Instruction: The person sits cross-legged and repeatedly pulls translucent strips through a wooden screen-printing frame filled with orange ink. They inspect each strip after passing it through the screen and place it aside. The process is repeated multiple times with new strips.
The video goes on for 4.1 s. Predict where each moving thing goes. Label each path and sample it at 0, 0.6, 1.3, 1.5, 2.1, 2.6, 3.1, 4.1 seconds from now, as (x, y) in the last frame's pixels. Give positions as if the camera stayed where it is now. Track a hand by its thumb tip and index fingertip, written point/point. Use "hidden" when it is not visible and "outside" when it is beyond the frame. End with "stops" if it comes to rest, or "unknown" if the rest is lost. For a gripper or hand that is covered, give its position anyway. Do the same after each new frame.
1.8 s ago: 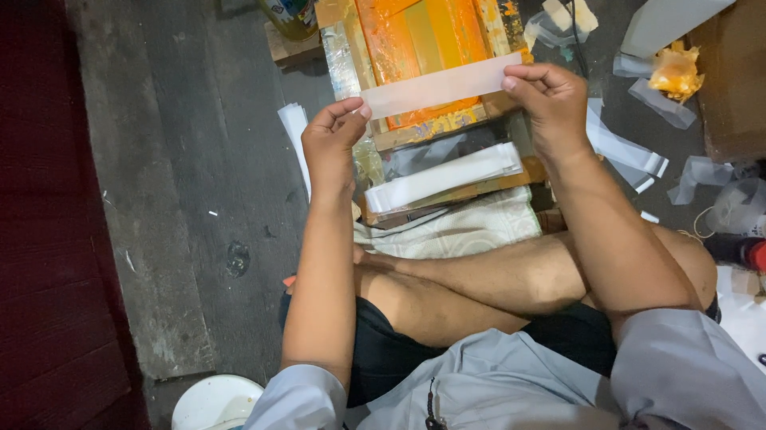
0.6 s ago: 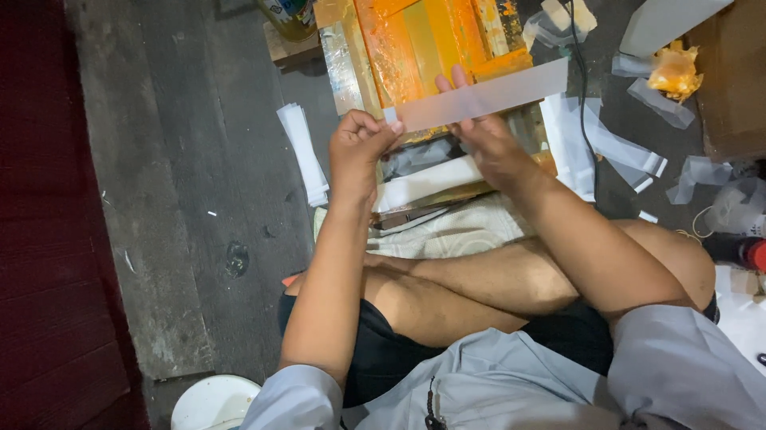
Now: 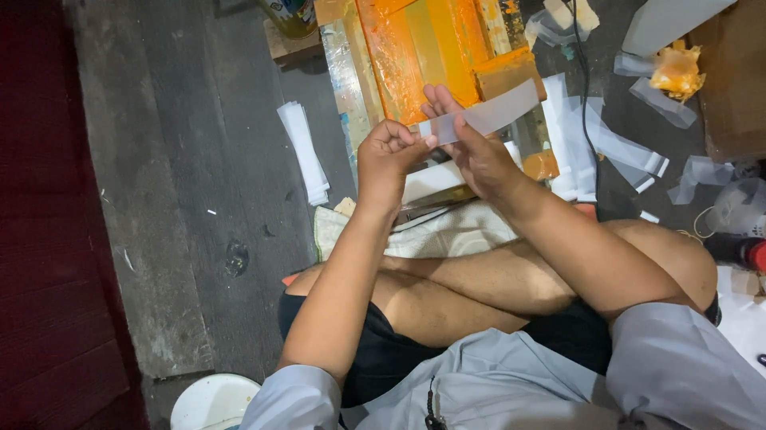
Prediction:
translucent plastic strip: (479, 118) (462, 106) (419, 101) (417, 102) (419, 103) (404, 116) (402, 143) (406, 135)
left hand: (434, 138)/(411, 141) (380, 123)/(360, 132) (346, 122)/(330, 131) (342, 123)/(327, 129) (346, 113)/(335, 100) (376, 119)/(384, 76) (433, 132)/(435, 91) (454, 99)/(436, 107)
right hand: (458, 116)/(439, 86) (490, 89)/(473, 58) (502, 78)/(482, 54) (496, 79)/(476, 59) (493, 76)/(488, 65) (480, 95)/(475, 78) (445, 131)/(442, 110) (456, 114)/(452, 100)

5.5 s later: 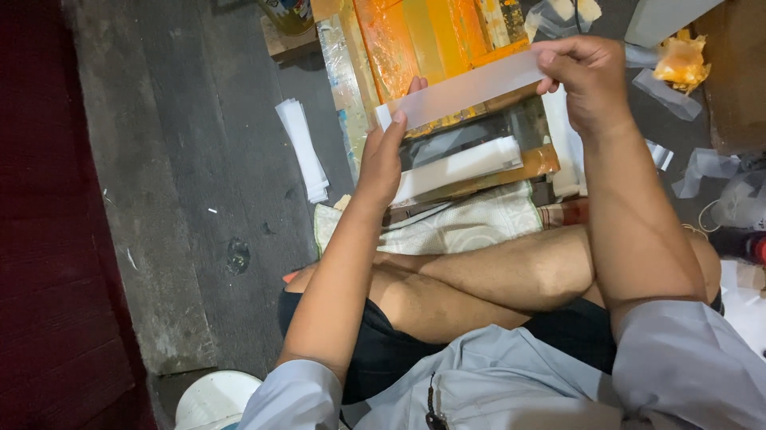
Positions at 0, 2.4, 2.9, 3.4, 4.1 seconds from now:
translucent plastic strip: (462, 91) (278, 99) (288, 131) (301, 142) hidden
left hand: (401, 110)/(418, 84) (296, 149)/(300, 147) (313, 166)/(313, 170) (319, 170)/(314, 176) (319, 140)/(272, 87)

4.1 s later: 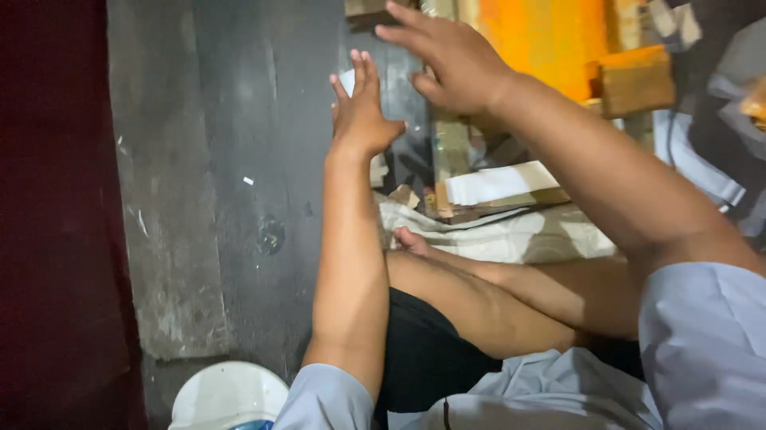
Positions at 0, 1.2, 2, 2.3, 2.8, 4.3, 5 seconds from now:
translucent plastic strip: hidden hidden (548, 174) (548, 174) (556, 173) (590, 152) (587, 149)
left hand: (404, 124)/(364, 55) (530, 221)/(524, 132) (525, 202)/(519, 159) (525, 196)/(518, 168) (533, 197)/(523, 168) (554, 173)/(554, 144) (536, 176)/(549, 141)
right hand: (421, 75)/(379, 32) (587, 206)/(592, 126) (575, 188)/(570, 151) (576, 187)/(574, 156) (582, 190)/(585, 154) (625, 158)/(636, 128) (634, 155)/(649, 125)

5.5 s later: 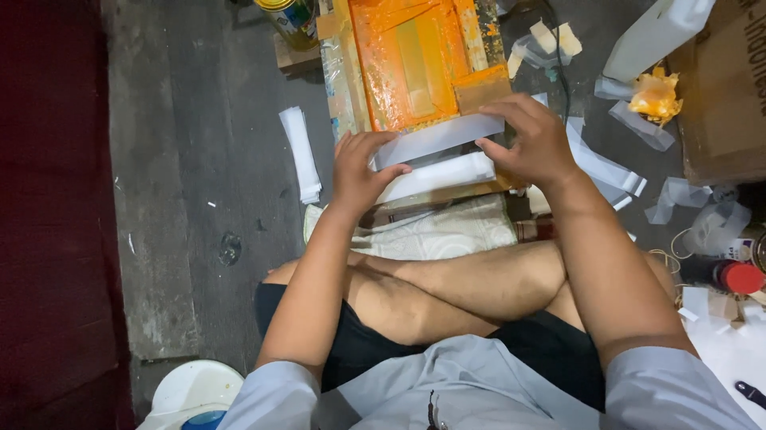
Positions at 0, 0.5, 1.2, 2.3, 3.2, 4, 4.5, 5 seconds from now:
translucent plastic strip: (439, 137) (439, 128) (438, 120) (403, 163) (400, 149) (445, 120) (444, 115) (460, 122)
left hand: (411, 169)/(395, 136) (407, 157)/(391, 124) (389, 145)/(370, 111) (439, 162)/(430, 119) (405, 141)/(416, 114) (379, 131)/(387, 113) (377, 130)/(392, 130) (390, 136)/(408, 130)
right hand: (480, 138)/(481, 112) (491, 129)/(491, 106) (493, 113)/(510, 82) (438, 158)/(436, 140) (467, 133)/(471, 120) (515, 104)/(516, 93) (517, 109)/(514, 75) (454, 147)/(459, 93)

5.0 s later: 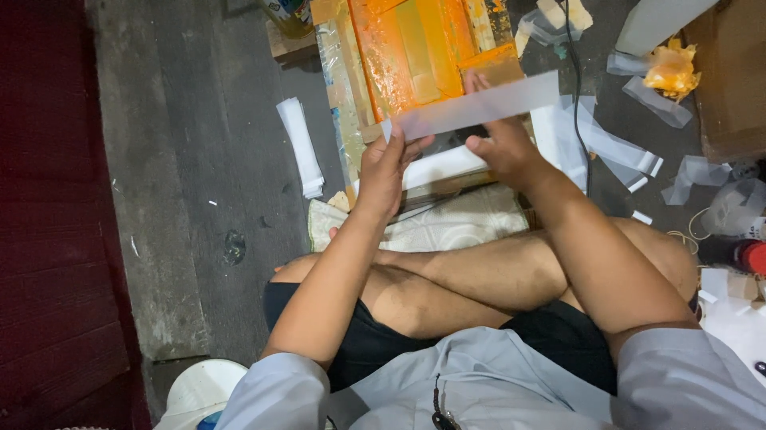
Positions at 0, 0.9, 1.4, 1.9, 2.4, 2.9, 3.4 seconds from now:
translucent plastic strip: (472, 107) (488, 136) (472, 117) (441, 106) (437, 105) stops
left hand: (397, 126)/(416, 119) (439, 147)/(449, 158) (399, 129)/(413, 129) (372, 118)/(370, 143) (369, 119)/(369, 119) (364, 123)/(369, 117) (363, 124)/(370, 116)
right hand: (467, 136)/(469, 77) (453, 142)/(435, 110) (480, 110)/(470, 78) (502, 96)/(491, 69) (507, 95)/(495, 98) (502, 96)/(503, 88) (509, 95)/(497, 90)

